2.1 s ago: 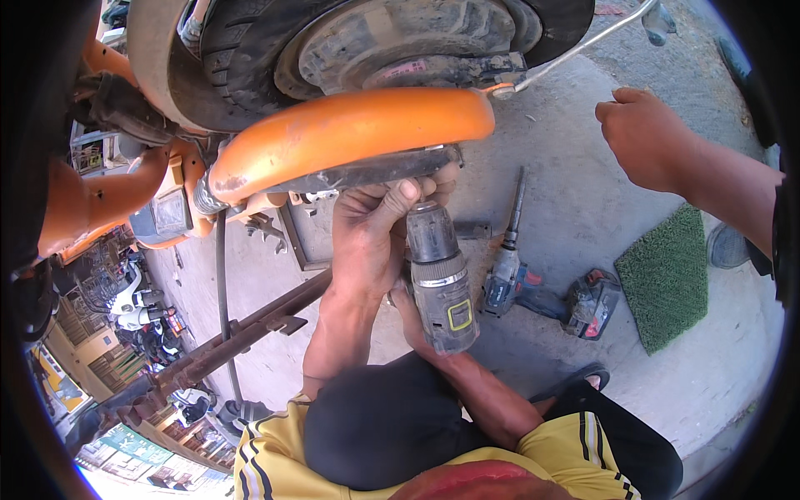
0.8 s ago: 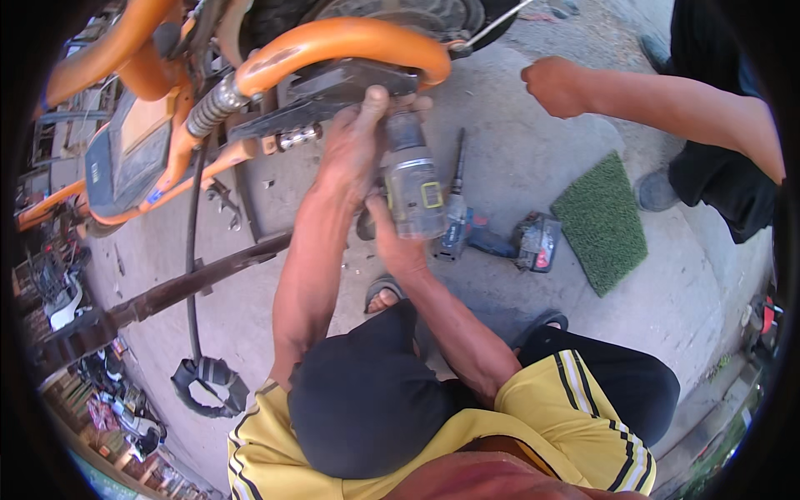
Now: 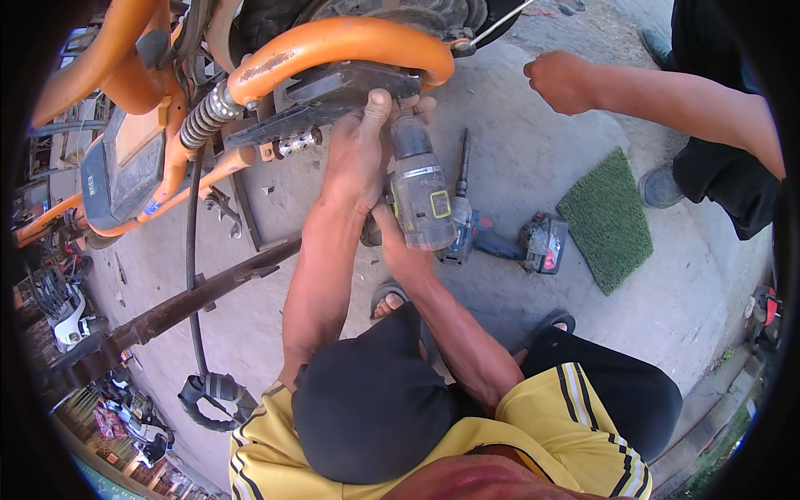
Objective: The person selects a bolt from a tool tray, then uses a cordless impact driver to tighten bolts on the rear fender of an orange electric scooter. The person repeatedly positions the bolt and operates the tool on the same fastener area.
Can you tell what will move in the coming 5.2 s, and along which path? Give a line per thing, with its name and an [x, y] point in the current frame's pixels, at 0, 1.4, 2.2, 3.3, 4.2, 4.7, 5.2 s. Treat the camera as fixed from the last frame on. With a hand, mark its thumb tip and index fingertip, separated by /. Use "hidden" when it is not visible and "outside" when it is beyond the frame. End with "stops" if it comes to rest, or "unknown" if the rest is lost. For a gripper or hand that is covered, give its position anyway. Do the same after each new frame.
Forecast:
gray and lime-green cordless drill: [421, 190] [409, 196] [399, 206] [392, 233] [402, 213] stops
left hand: [380, 84]/[415, 96] [369, 96]/[385, 106] [355, 100]/[272, 81] [331, 109]/[281, 86] [359, 116]/[262, 94] [362, 112]/[260, 91] [366, 108]/[262, 88]
right hand: [372, 205]/[385, 187] [377, 209]/[392, 186] [389, 211]/[403, 175] [332, 248]/[335, 215] [352, 226]/[357, 201] stops

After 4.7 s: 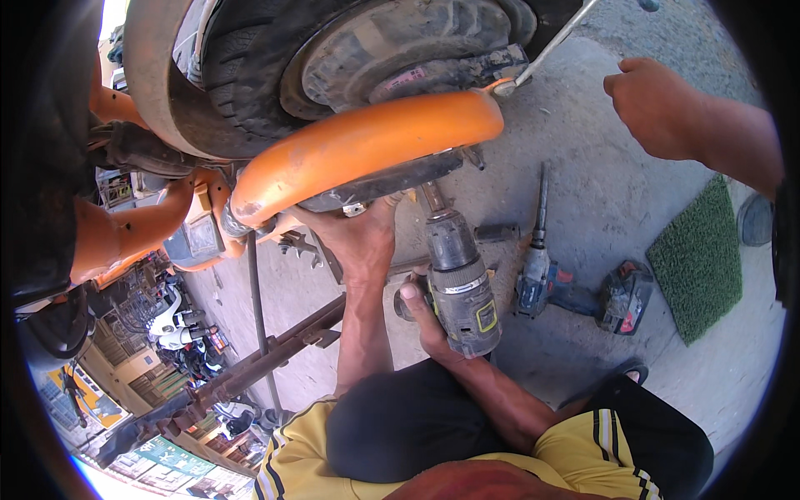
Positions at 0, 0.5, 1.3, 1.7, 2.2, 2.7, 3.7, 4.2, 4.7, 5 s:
gray and lime-green cordless drill: [462, 289] [463, 285] [459, 285] [491, 287] [527, 278] [542, 253] [534, 268] stops
left hand: [405, 177]/[288, 169] [406, 175]/[288, 167] [406, 174]/[286, 167] [415, 186]/[304, 158] [378, 166]/[317, 151] [463, 253]/[425, 232] [506, 284]/[496, 257] [511, 282]/[499, 256] [492, 167]/[477, 148] [489, 214]/[480, 198]
right hand: [412, 300]/[421, 270] [410, 296]/[419, 266] [443, 279]/[456, 252] [460, 273]/[476, 259] [484, 283]/[504, 267] [568, 264]/[576, 222] [557, 311]/[564, 244] [698, 331]/[708, 280] [704, 288]/[732, 233] [708, 288]/[740, 233]

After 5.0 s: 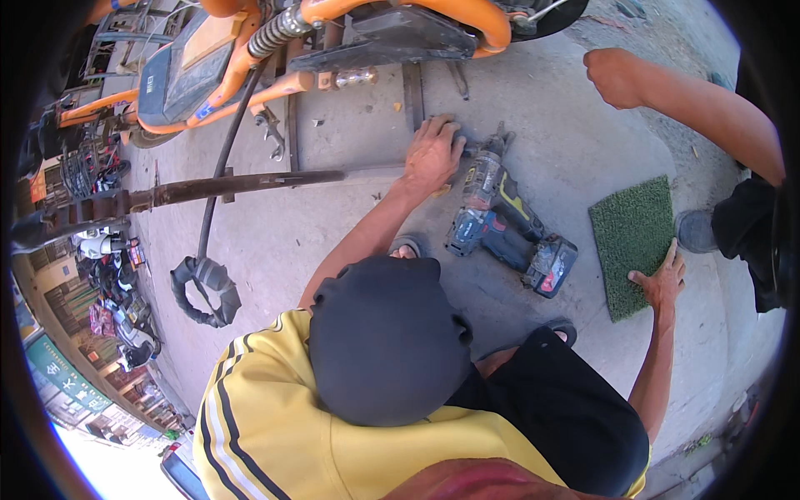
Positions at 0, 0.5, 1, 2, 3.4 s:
green artificial turf mat: [632, 246] [622, 262] [602, 232] [573, 428] hidden
left hand: [459, 140]/[454, 125] [493, 165]/[490, 132] [519, 195]/[556, 167] [456, 439]/[514, 410] [185, 496]/[189, 479]
right hand: [638, 277]/[674, 237] [644, 285]/[669, 262] [624, 286]/[624, 271] [628, 421]/[643, 396] outside

